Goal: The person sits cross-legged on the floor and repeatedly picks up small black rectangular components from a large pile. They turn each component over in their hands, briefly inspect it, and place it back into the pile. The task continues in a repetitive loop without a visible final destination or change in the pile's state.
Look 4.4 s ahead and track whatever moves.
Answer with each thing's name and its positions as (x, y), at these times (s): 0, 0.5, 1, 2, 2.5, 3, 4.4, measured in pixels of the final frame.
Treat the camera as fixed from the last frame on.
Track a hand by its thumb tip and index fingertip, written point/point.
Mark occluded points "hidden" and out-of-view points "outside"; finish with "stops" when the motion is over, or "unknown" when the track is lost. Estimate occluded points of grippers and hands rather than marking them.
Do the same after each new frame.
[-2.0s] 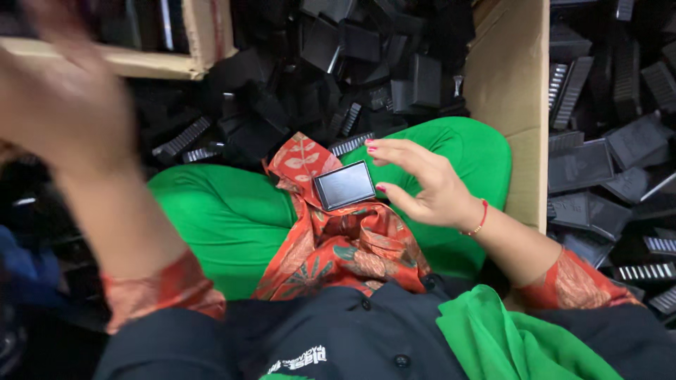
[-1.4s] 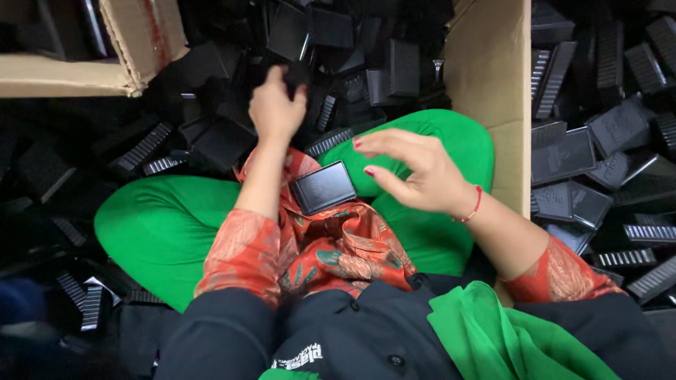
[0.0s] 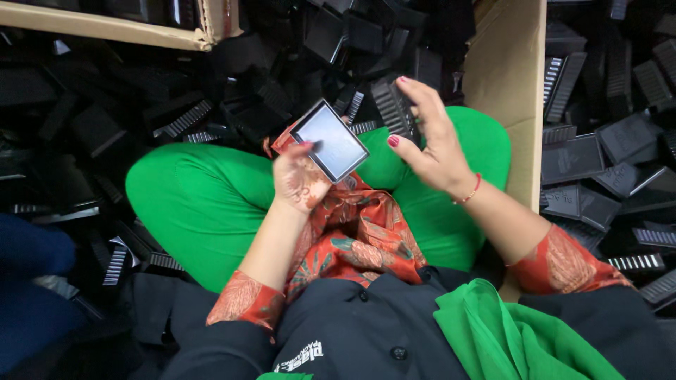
shallow black plastic case half: (330, 140) (307, 132) (349, 170) (349, 183) (349, 183) (349, 183) (363, 183)
ribbed black plastic case half: (395, 112) (435, 89) (436, 98) (429, 100) (439, 94) (439, 91) (429, 96)
flat black plastic case half: hidden hidden hidden (340, 90) (337, 124) (337, 124) hidden
smooth black plastic case half: hidden hidden hidden hidden (321, 34) (359, 59) (344, 100)
left hand: (304, 141)/(330, 117) (285, 127)/(314, 113) (346, 155)/(339, 125) (312, 98)/(307, 87) (331, 74)/(329, 71) (337, 65)/(337, 65) (372, 205)/(363, 167)
right hand: (397, 140)/(407, 83) (445, 100)/(442, 65) (441, 109)/(440, 70) (449, 96)/(428, 78) (470, 88)/(439, 81) (458, 92)/(440, 79) (452, 106)/(436, 76)

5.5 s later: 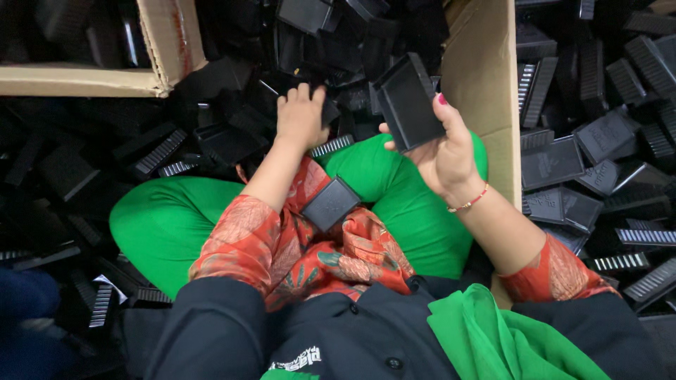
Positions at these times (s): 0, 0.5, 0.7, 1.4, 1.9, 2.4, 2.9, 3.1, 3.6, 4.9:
shallow black plastic case half: (331, 205) (331, 205) (331, 205) (331, 205) (338, 191) (363, 196) (409, 109) (415, 107) (383, 121) (407, 106)
ribbed black plastic case half: (410, 102) (375, 135) (367, 142) hidden hidden hidden hidden hidden hidden hidden
smooth black plastic case half: (322, 109) (347, 123) (348, 134) hidden hidden hidden hidden hidden hidden hidden
smooth black plastic case half: hidden hidden hidden hidden hidden hidden hidden (290, 68) (333, 127) hidden
left hand: (327, 129)/(321, 85) (363, 148)/(351, 100) (363, 154)/(347, 107) unknown
right hand: (441, 97)/(404, 96) (386, 155)/(381, 107) (378, 168)/(369, 117) (362, 188)/(347, 146) (372, 175)/(360, 133) (370, 236)/(345, 161) (445, 111)/(407, 100) (446, 107)/(407, 110) (385, 149)/(396, 92) (414, 122)/(413, 89)

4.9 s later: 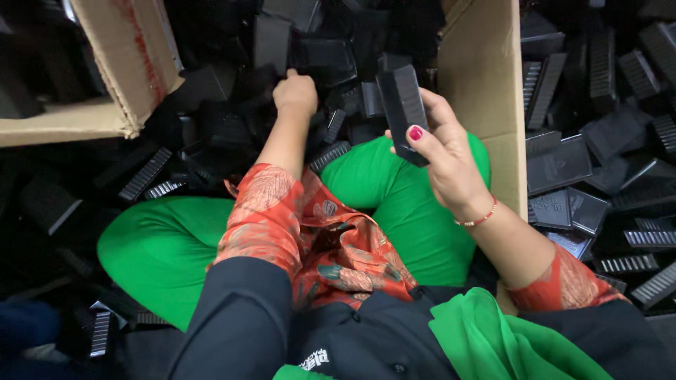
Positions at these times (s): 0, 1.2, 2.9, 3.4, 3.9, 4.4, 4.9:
shallow black plastic case half: (404, 114) (368, 156) hidden hidden hidden hidden hidden
ribbed black plastic case half: (271, 44) (271, 44) (271, 44) (275, 32) (395, 123) (421, 149) (406, 129)
left hand: (308, 94)/(307, 88) (350, 174)/(326, 114) (109, 54)/(73, 53) (298, 61)/(267, 10) (392, 146)/(380, 132) unknown
right hand: (412, 129)/(409, 91) (382, 179)/(378, 123) (376, 182)/(369, 148) (383, 176)/(375, 148) (386, 175)/(419, 86) (429, 143)/(423, 96) (398, 150)/(403, 91)

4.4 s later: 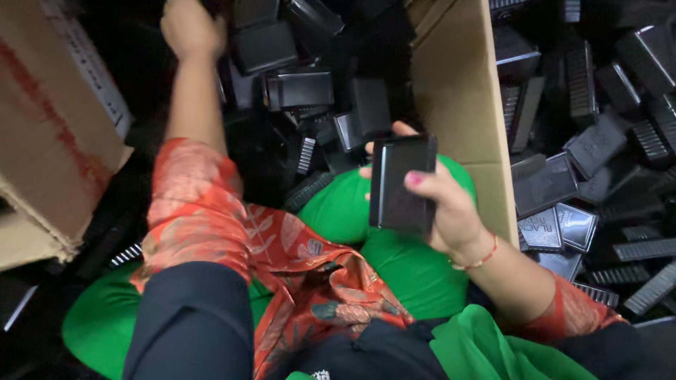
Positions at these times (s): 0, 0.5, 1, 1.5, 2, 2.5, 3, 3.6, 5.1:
ribbed black plastic case half: (402, 184) (384, 163) (352, 201) (337, 215) (332, 250) hidden hidden hidden hidden
smooth black plastic case half: hidden (302, 148) (311, 217) (315, 213) (327, 253) hidden hidden hidden hidden
ribbed black plastic case half: hidden hidden hidden hidden hidden hidden (237, 58) (355, 243) (350, 170)
right hand: (410, 184)/(398, 125) (378, 187)/(376, 121) (355, 222)/(349, 167) (355, 252)/(334, 205) (353, 263)/(320, 220) (346, 256)/(331, 237) (355, 243)/(344, 228) (360, 231)/(342, 169) (362, 198)/(350, 145)

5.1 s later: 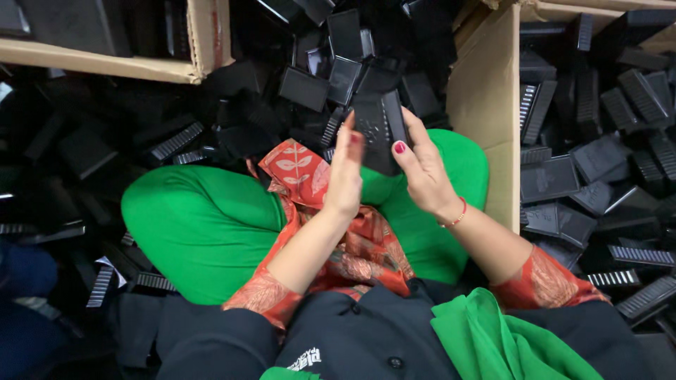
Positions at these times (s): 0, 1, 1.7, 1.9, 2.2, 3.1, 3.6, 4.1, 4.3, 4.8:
ribbed black plastic case half: (391, 125) (368, 149) hidden hidden hidden hidden hidden hidden hidden hidden
embossed black plastic case half: (369, 133) (347, 147) hidden hidden hidden hidden hidden hidden hidden hidden
ribbed black plastic case half: (303, 89) (303, 89) (303, 89) (303, 89) (307, 77) (428, 124) (422, 118) (393, 134) (380, 144) (363, 179)
smooth black plastic case half: hidden hidden hidden hidden hidden (332, 63) (327, 82) (366, 141) (366, 146) (358, 185)
left hand: (364, 134)/(358, 109) (364, 181)/(337, 114) unknown
right hand: (395, 147)/(394, 107) (378, 190)/(365, 141) (369, 195)/(358, 162) (379, 181)/(372, 154) (394, 158)/(387, 140) (437, 127)/(424, 110) (438, 124)/(420, 107) (393, 155)/(392, 113) (384, 165)/(382, 118) (372, 197)/(356, 160)

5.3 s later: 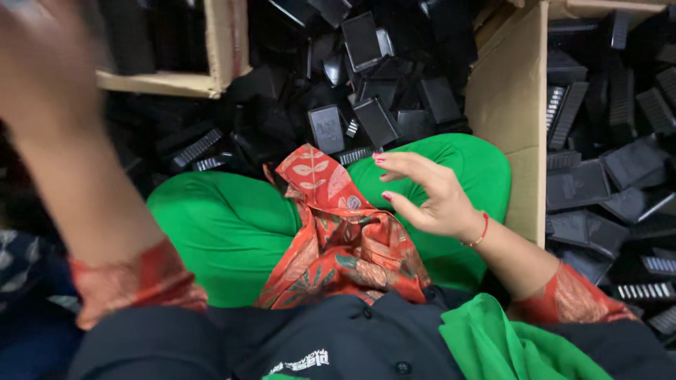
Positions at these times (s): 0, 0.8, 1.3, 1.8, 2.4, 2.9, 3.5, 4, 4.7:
ribbed black plastic case half: (326, 129) (388, 166) (452, 141) (458, 147) (441, 137) (435, 127) (392, 162) (383, 191) hidden
smooth black plastic case half: hidden hidden hidden hidden (340, 87) (409, 139) (375, 157) (378, 197) hidden
left hand: (112, 26)/(88, 17) (398, 172)/(384, 150) (322, 77)/(317, 68) unknown
right hand: (390, 194)/(380, 164) (390, 196)/(407, 122) (437, 162)/(489, 91) (441, 175)/(489, 98) (432, 156)/(464, 90) (423, 159)/(458, 90) (406, 179)/(399, 139) (395, 214)/(378, 172) (390, 205)/(380, 184)

